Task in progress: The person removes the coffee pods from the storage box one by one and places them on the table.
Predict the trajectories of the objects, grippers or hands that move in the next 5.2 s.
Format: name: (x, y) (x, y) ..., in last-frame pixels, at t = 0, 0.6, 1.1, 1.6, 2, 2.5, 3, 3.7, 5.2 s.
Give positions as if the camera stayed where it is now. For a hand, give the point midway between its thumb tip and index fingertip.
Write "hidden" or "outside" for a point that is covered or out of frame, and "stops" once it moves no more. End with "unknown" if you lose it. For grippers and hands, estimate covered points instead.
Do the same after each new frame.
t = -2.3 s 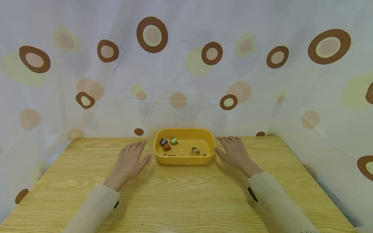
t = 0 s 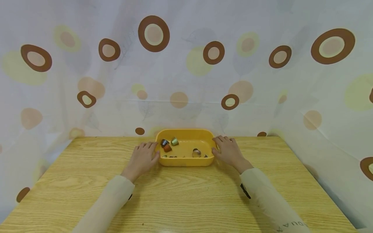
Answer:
yellow plastic storage box: (186, 148) (186, 150) (186, 154) (187, 157) (188, 160) (188, 164) (188, 168) (189, 171) (189, 172)
left hand: (164, 146) (164, 148) (164, 152) (163, 156) (163, 159) (163, 163) (163, 167) (163, 170) (163, 166)
right hand: (216, 143) (217, 146) (218, 149) (219, 152) (220, 155) (220, 158) (222, 162) (222, 165) (219, 160)

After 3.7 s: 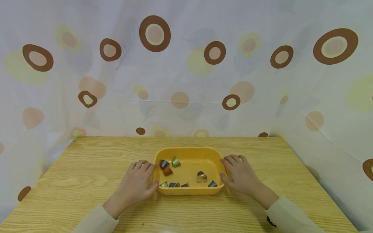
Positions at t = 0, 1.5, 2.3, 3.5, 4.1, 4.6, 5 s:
left hand: (163, 170) (163, 167) (163, 160) stops
right hand: (223, 165) (220, 160) (209, 159) (202, 176) stops

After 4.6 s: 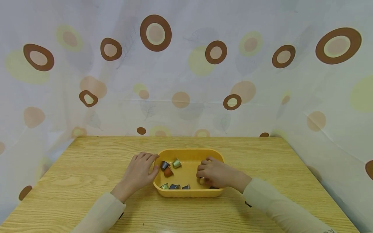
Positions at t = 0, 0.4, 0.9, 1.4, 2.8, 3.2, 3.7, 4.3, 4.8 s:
bronze coffee pod with silver lid: (203, 180) (202, 179) (202, 179) (202, 179) (205, 172) (207, 167) (211, 159) (221, 150) (229, 150)
right hand: (204, 177) (204, 176) (202, 176) (204, 178) (206, 171) (209, 166) (213, 158) (222, 150) (230, 150)

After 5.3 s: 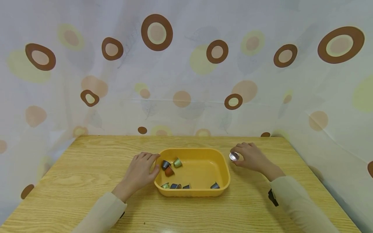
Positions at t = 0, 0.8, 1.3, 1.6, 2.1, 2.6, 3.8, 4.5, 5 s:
right hand: (234, 156) (235, 161) (236, 160) (235, 159) (234, 155) (229, 153) (216, 165) (214, 174) (213, 178)

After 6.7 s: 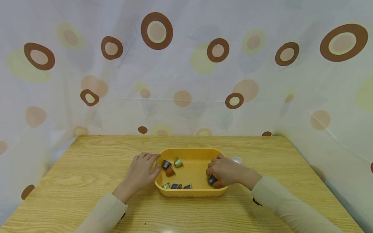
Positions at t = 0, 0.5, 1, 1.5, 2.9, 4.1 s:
dark blue-grey coffee pod with silver lid: (213, 181) (213, 180) (212, 179) (213, 174) (227, 156) (249, 159)
right hand: (215, 180) (216, 180) (216, 178) (215, 174) (225, 156) (246, 159)

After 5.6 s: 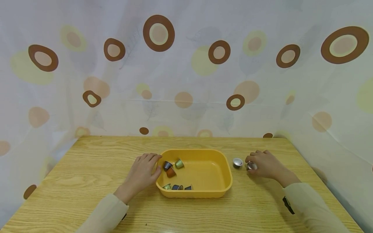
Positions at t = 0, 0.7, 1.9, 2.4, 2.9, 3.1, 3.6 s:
right hand: (249, 166) (246, 160) (220, 158) (209, 161) (200, 163) (197, 163) (193, 162)

